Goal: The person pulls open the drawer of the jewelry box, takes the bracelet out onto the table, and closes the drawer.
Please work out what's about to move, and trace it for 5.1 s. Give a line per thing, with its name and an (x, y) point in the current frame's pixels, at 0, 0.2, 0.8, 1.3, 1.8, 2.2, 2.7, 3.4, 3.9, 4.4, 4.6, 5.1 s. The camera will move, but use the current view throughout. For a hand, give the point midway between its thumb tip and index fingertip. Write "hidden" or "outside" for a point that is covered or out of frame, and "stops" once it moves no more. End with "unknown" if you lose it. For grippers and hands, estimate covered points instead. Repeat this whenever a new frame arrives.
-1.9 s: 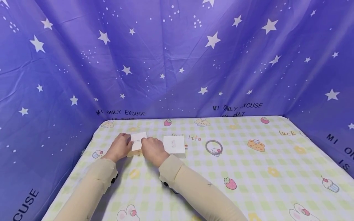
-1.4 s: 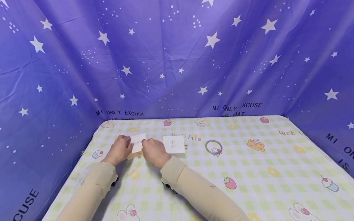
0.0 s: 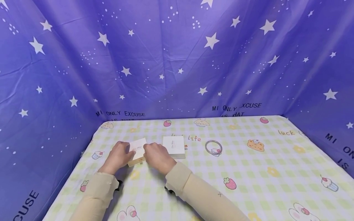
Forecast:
white jewelry box with sliding drawer: (137, 150) (137, 152) (137, 154) (138, 155) (138, 157) (139, 158) (139, 160) (139, 161) (140, 162) (140, 162) (140, 163) (142, 165)
left hand: (135, 149) (135, 151) (134, 157) (136, 156) (135, 156) (135, 156) (136, 159) (136, 160) (137, 161) (139, 162) (138, 163) (140, 165)
right hand: (150, 154) (150, 155) (151, 157) (152, 159) (153, 160) (153, 161) (153, 162) (153, 163) (153, 163) (152, 165) stops

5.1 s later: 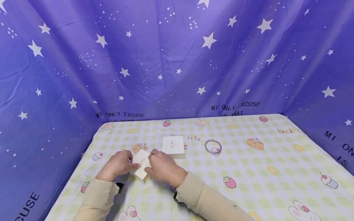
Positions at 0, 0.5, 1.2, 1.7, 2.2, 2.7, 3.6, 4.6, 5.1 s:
white jewelry box with sliding drawer: (142, 165) (143, 166) (147, 167) (150, 168) (154, 169) (158, 169) (163, 170) (169, 170) (171, 170)
left hand: (140, 166) (142, 166) (146, 167) (149, 168) (153, 169) (157, 169) (163, 171) (169, 171) (170, 171)
right hand: (153, 168) (153, 171) (157, 170) (160, 170) (163, 169) (166, 170) (171, 169) (178, 170) (180, 171)

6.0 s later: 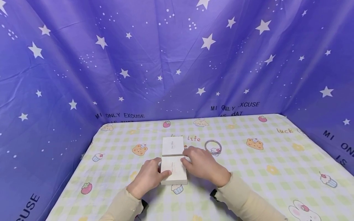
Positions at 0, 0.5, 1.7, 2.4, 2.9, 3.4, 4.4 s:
right hand: (187, 160) (196, 167) (196, 172) (194, 170) (195, 171) (198, 171) (203, 171)

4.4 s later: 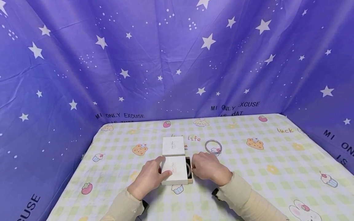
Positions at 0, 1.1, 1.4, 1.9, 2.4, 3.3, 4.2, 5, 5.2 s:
right hand: (203, 171) (205, 171) (206, 170) (208, 170) (209, 170) (210, 168) (213, 166) stops

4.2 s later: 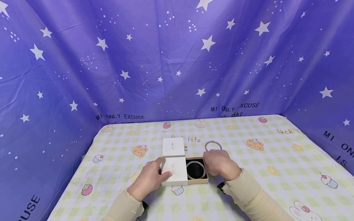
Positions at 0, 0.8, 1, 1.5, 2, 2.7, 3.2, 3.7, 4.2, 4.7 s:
right hand: (213, 167) (213, 167) (213, 167) (212, 165) (203, 165) (198, 169) (196, 171) stops

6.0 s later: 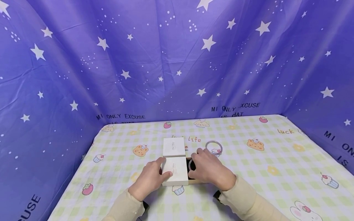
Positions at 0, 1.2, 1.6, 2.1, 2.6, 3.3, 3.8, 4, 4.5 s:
gray bangle bracelet: (194, 166) (201, 163) (204, 161) (208, 160) (212, 160) (213, 162) stops
right hand: (199, 169) (206, 166) (209, 163) (212, 161) (215, 164) (217, 166) stops

